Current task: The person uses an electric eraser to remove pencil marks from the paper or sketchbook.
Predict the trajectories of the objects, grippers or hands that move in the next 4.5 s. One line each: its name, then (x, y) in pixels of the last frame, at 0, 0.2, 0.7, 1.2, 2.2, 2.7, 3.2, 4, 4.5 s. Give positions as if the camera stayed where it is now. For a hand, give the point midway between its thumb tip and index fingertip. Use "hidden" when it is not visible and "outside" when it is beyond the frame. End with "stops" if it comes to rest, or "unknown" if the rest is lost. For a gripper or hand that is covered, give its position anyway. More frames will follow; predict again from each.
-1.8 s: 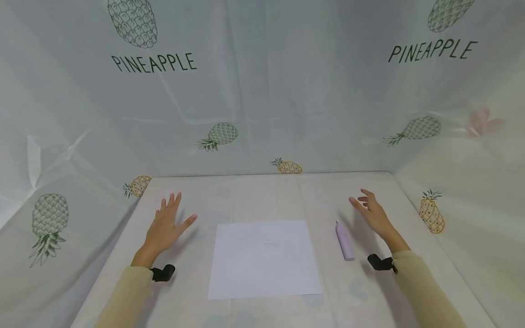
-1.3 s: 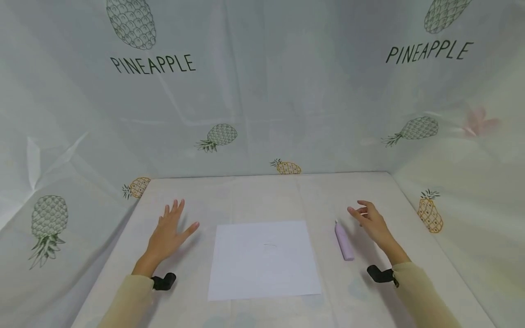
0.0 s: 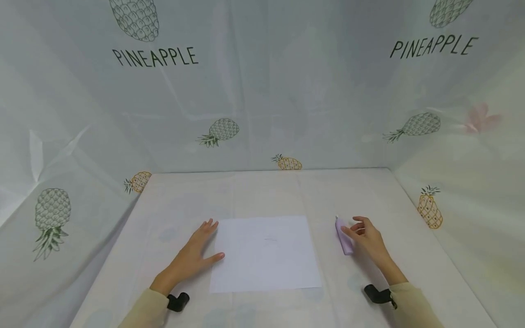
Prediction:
lilac electric eraser: (344, 237) (343, 237) (343, 234) (343, 232) (344, 229) (344, 224) (347, 217) (353, 217) (356, 218)
right hand: (353, 225) (351, 227) (347, 233) (348, 237) (349, 233) (349, 225) (357, 217) (359, 215) (355, 217)

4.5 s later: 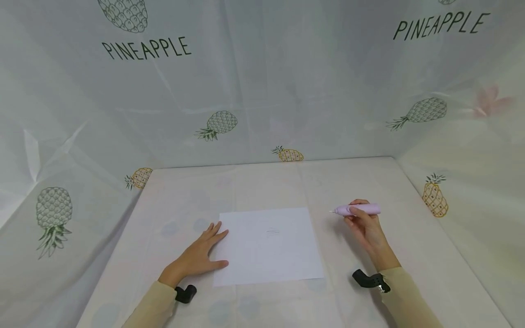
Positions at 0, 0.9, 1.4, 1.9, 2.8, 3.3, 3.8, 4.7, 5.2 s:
lilac electric eraser: (358, 210) (349, 213) (346, 213) (341, 215) (310, 221) (299, 223) (288, 227) stops
right hand: (357, 208) (346, 208) (338, 211) (333, 213) (303, 224) (289, 229) (278, 234) stops

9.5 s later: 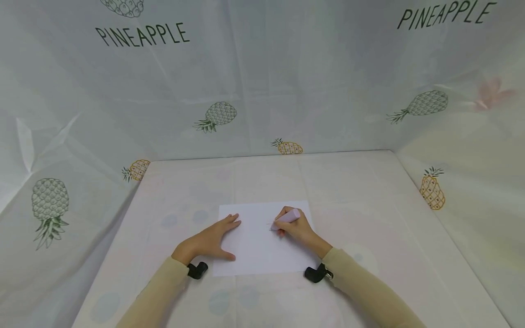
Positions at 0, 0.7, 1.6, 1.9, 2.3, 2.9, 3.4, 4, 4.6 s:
right hand: (277, 226) (275, 226) (277, 226) (280, 224) (285, 223) stops

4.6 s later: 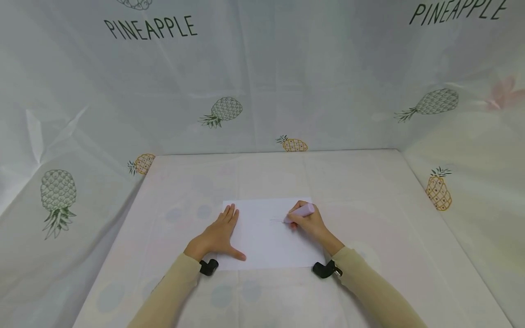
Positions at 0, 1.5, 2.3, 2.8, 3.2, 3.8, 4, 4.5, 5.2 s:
lilac electric eraser: (300, 212) (295, 212) (296, 212) (294, 213) stops
right hand: (292, 219) (287, 219) (288, 219) (285, 219) stops

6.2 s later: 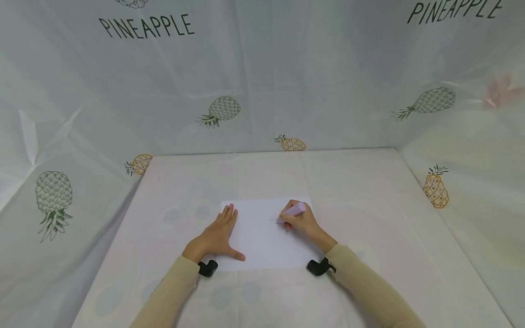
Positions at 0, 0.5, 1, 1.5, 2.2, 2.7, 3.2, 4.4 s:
lilac electric eraser: (292, 212) (290, 213) (288, 213) (287, 212) (282, 213) stops
right hand: (283, 218) (282, 219) (281, 219) (278, 218) (273, 220) stops

